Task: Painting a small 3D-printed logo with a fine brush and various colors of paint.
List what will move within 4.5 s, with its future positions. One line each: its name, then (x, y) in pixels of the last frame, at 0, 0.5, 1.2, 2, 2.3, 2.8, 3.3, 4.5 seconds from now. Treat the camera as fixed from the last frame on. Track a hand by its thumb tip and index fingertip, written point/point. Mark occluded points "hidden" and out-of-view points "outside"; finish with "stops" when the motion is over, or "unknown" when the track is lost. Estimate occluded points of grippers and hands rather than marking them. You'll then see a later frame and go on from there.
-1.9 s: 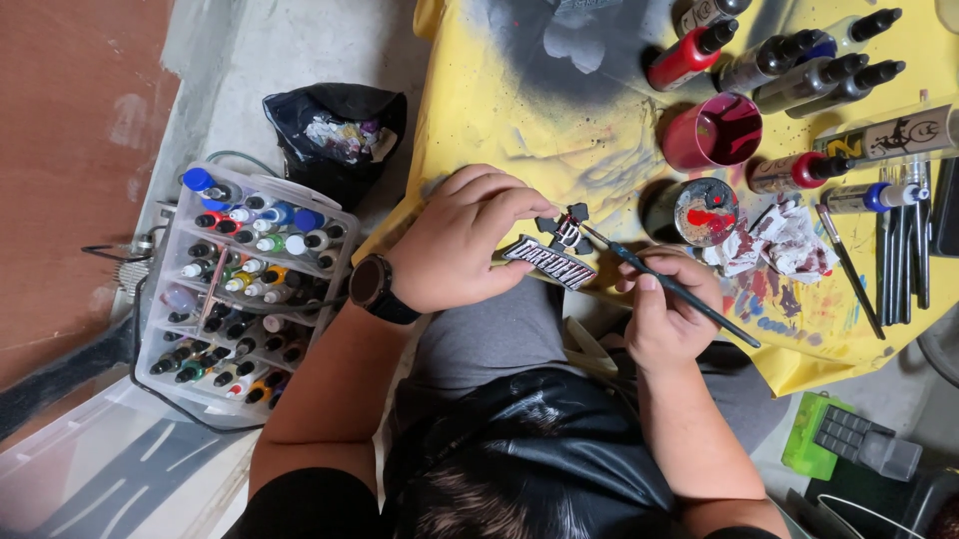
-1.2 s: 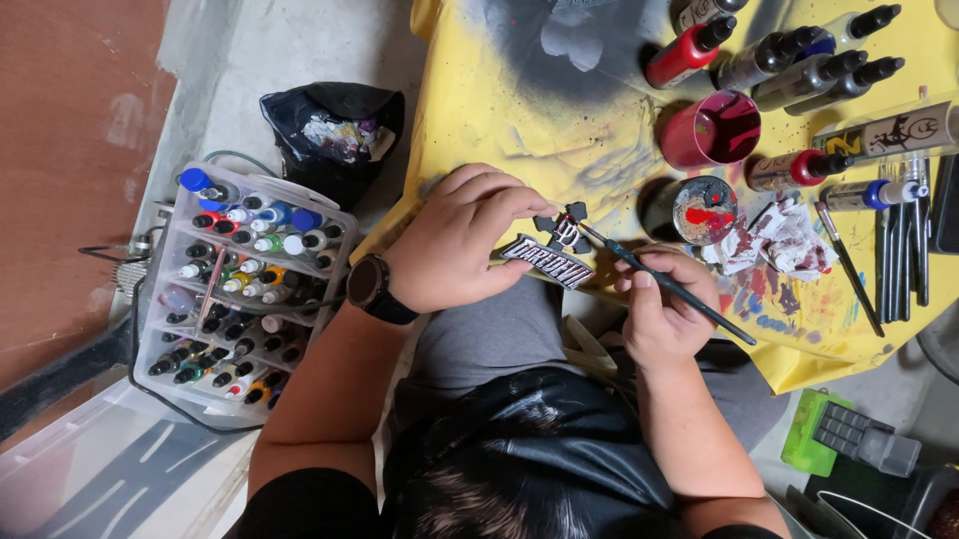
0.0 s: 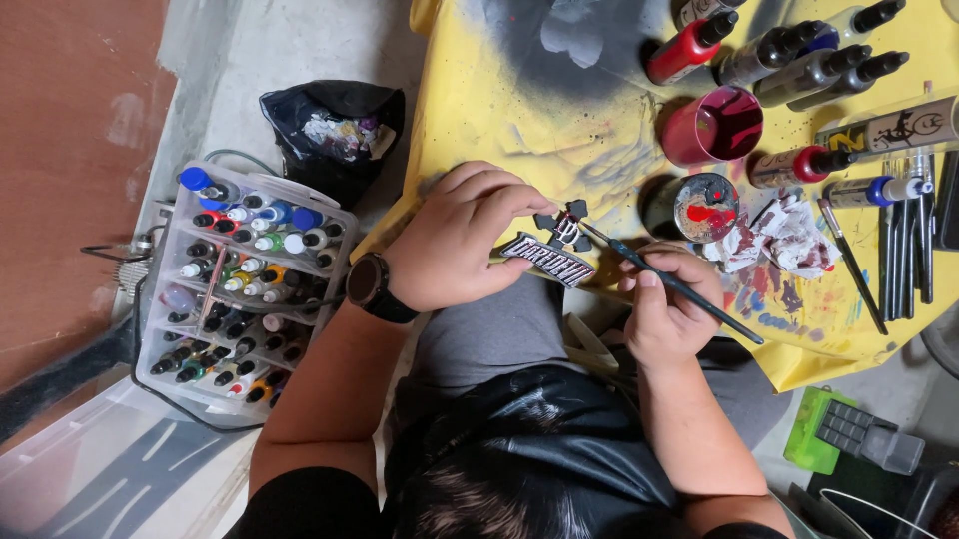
fine paintbrush with dark teal handle: (670, 281) (675, 283) (818, 319) (720, 317) (679, 287) stops
right hand: (643, 268)/(650, 262) (650, 266)/(655, 265) (801, 304)/(808, 302) (687, 305)/(699, 300) (647, 270)/(655, 268) stops

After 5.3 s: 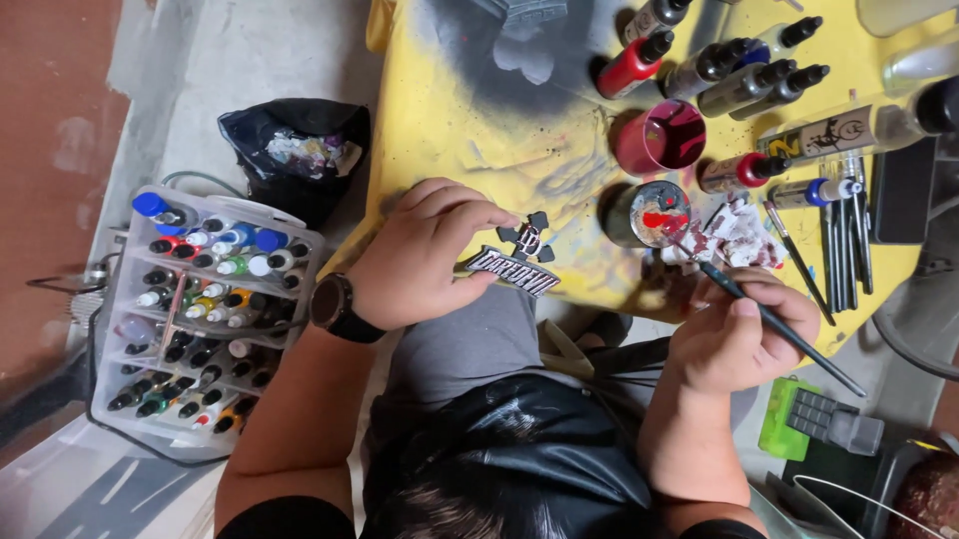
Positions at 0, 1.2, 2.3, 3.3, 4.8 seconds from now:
fine paintbrush with dark teal handle: (766, 314) (637, 287) (633, 291) (625, 294) (771, 308)
right hand: (744, 301)/(751, 298) (615, 277)/(617, 273) (610, 279)/(610, 276) (598, 284)/(601, 278) (746, 290)/(754, 285)

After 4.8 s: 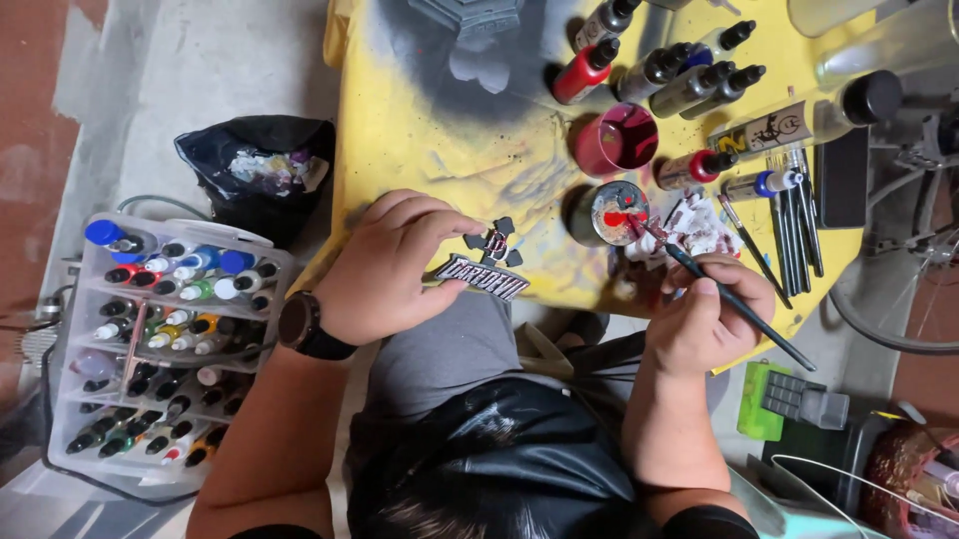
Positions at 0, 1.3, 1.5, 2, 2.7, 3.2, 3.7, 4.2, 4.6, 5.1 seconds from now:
fine paintbrush with dark teal handle: (730, 296) (603, 286) (603, 287) (610, 288) (611, 291) (611, 294) (604, 296) stops
right hand: (705, 280)/(713, 275) (577, 276)/(583, 272) (577, 275)/(583, 271) (586, 279)/(590, 274) (588, 281)/(591, 275) (585, 285)/(590, 279) (579, 286)/(583, 281) (570, 286)/(574, 282) stops

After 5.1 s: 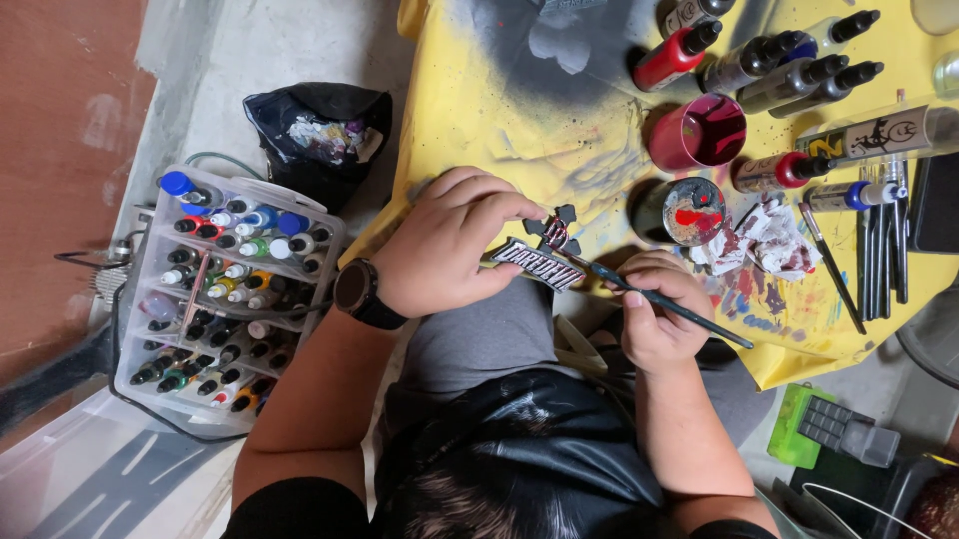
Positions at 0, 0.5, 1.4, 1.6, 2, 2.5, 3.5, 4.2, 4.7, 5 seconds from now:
fine paintbrush with dark teal handle: (656, 298) (659, 300) (664, 291) (661, 289) (655, 288) (683, 303) (669, 285) (657, 280) stops
right hand: (628, 286)/(631, 280) (631, 288)/(634, 284) (642, 279)/(648, 274) (639, 279)/(644, 272) (630, 274)/(634, 270) (662, 294)/(666, 284) (644, 268)/(649, 266) (635, 264)/(636, 259) stops

